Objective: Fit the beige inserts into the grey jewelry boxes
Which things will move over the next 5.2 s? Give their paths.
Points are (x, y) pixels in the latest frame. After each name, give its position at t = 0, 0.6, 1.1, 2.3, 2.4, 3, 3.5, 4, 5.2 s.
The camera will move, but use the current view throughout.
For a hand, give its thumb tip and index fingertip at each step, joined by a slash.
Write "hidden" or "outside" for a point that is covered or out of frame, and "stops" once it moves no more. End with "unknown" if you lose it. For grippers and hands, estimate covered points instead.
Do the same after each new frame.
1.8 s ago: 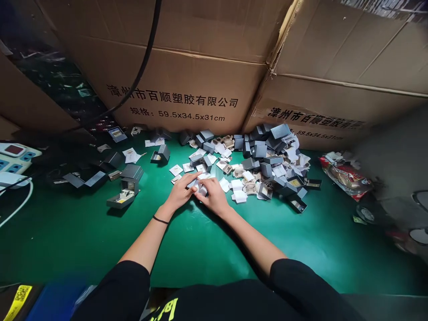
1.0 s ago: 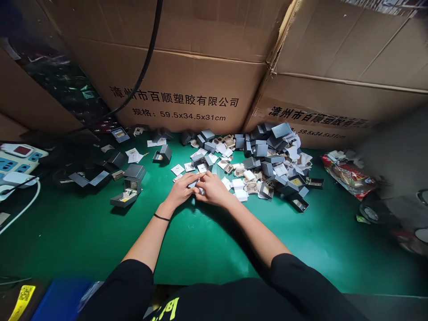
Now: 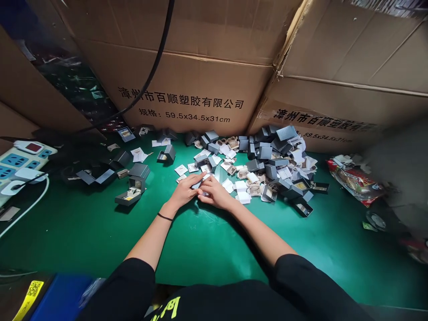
grey jewelry box: (197, 185) (198, 185) (198, 186) (197, 182) (198, 182) (217, 194) (241, 210) (250, 204) (283, 170)
left hand: (203, 189)/(207, 174) (202, 189)/(207, 174) (199, 187)/(206, 174) (199, 183)/(200, 168) (204, 187)/(200, 169) (217, 202)/(223, 188) (240, 218)/(248, 206) (248, 212)/(260, 202) (288, 184)/(289, 170)
right hand: (197, 197)/(199, 196) (200, 197)/(196, 194) (202, 200)/(197, 193) (202, 190)/(197, 186) (202, 189)/(200, 188) (213, 198)/(214, 200) (237, 213)/(236, 210) (249, 207)/(248, 205) (278, 181)/(277, 171)

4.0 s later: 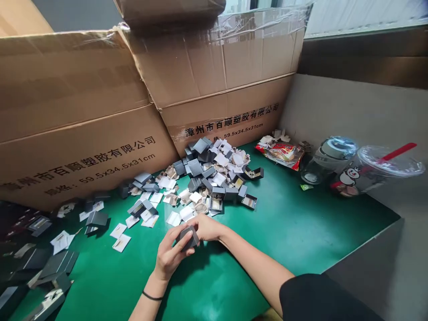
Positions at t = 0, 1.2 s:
grey jewelry box: (189, 238) (204, 188)
left hand: (191, 247)/(192, 233) (209, 200)/(208, 185)
right hand: (190, 242)/(188, 240) (205, 199)/(204, 189)

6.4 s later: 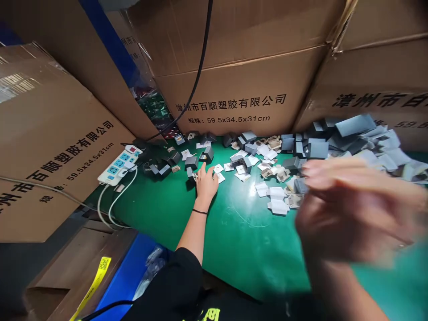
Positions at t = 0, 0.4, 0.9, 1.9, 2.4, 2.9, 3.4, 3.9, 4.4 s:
grey jewelry box: (195, 178) (203, 176) (214, 173) (239, 191) (249, 180) (251, 191) (252, 188) stops
white lid insert: hidden hidden hidden (273, 179) (275, 183) (257, 185) (253, 192) stops
left hand: (215, 175)/(215, 169) (222, 174)/(229, 172) (215, 175)/(213, 161) (235, 185)/(241, 177) (242, 172)/(242, 160) (249, 179)/(254, 172) (250, 180)/(257, 173) (254, 185)/(258, 176) (247, 176)/(257, 174)
right hand: (294, 176)/(279, 176) (235, 183)/(230, 184) (239, 182)/(236, 182) (272, 185)/(274, 173) (282, 182)/(277, 177) (262, 185)/(262, 186) (256, 191)/(256, 193) (256, 191)/(258, 195) (253, 189)/(251, 191)

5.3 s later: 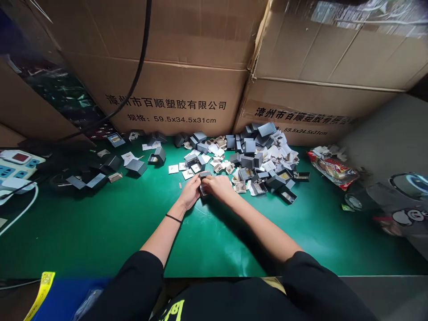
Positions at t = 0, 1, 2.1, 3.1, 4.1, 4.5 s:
grey jewelry box: (205, 185) (188, 177) (199, 184) (203, 186) (198, 188) (195, 188)
white lid insert: hidden (189, 179) (199, 181) (202, 180) (199, 187) (197, 186)
beige slotted insert: hidden hidden hidden hidden (220, 186) (214, 179)
left hand: (204, 178)/(208, 172) (184, 170)/(189, 167) (197, 177)/(200, 173) (204, 181)/(204, 177) (203, 177)/(204, 177) (200, 176)/(203, 178)
right hand: (206, 186)/(206, 187) (211, 171)/(209, 164) (206, 175)/(201, 177) (208, 177)/(206, 177) (224, 195)/(224, 190) (215, 186)/(210, 175)

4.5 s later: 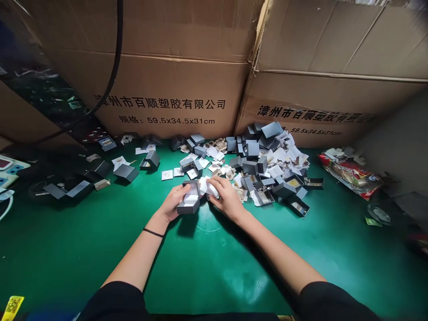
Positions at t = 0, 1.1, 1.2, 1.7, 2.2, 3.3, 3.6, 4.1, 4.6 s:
grey jewelry box: (189, 198) (193, 201) (193, 202) (195, 202) (196, 203) (196, 199) (191, 200) (195, 210) (186, 209)
white lid insert: (191, 195) (196, 196) (196, 197) (197, 197) (198, 201) (198, 193) (194, 197) (198, 208) (189, 206)
beige slotted insert: (211, 187) (209, 188) (210, 189) (211, 188) (213, 188) (212, 187) (218, 182) (218, 185) (214, 188)
left hand: (194, 184)/(199, 186) (199, 188)/(201, 191) (200, 189)/(202, 191) (201, 190)/(204, 187) (201, 194)/(207, 191) (199, 186)/(207, 187) (195, 185)/(204, 186) (202, 196)/(212, 191) (196, 196)/(206, 189)
right hand: (212, 195)/(206, 182) (210, 196)/(208, 181) (209, 197)/(209, 180) (211, 194)/(210, 183) (214, 195)/(211, 182) (212, 195)/(212, 180) (220, 185)/(218, 175) (223, 182)/(217, 172) (216, 195)/(215, 179)

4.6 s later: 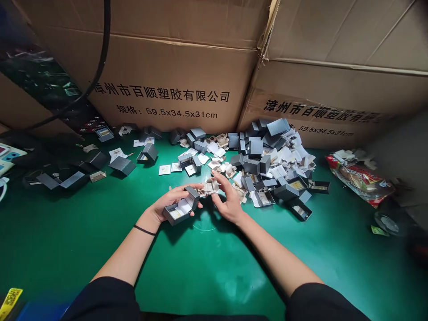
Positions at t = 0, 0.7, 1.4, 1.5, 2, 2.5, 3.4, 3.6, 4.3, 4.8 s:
grey jewelry box: (181, 207) (176, 198) (180, 198) (182, 198) (185, 204) stops
white lid insert: (185, 204) (179, 197) (183, 197) (184, 198) (188, 204) (191, 203) stops
beige slotted insert: (211, 186) (207, 188) (209, 187) (209, 187) (209, 187) (211, 185) (204, 190) stops
left hand: (192, 194)/(204, 187) (182, 183)/(190, 182) (186, 183)/(192, 172) (188, 184)/(194, 173) (193, 190)/(201, 186) (195, 190)/(198, 176) (193, 194)/(200, 187) stops
right hand: (214, 194)/(213, 177) (215, 192)/(210, 193) (218, 189)/(211, 188) (217, 188)/(212, 185) (214, 185)/(212, 179) (215, 184)/(216, 173) (206, 198)/(203, 185) (207, 197)/(203, 185) (207, 199)/(203, 189) (210, 198)/(200, 183)

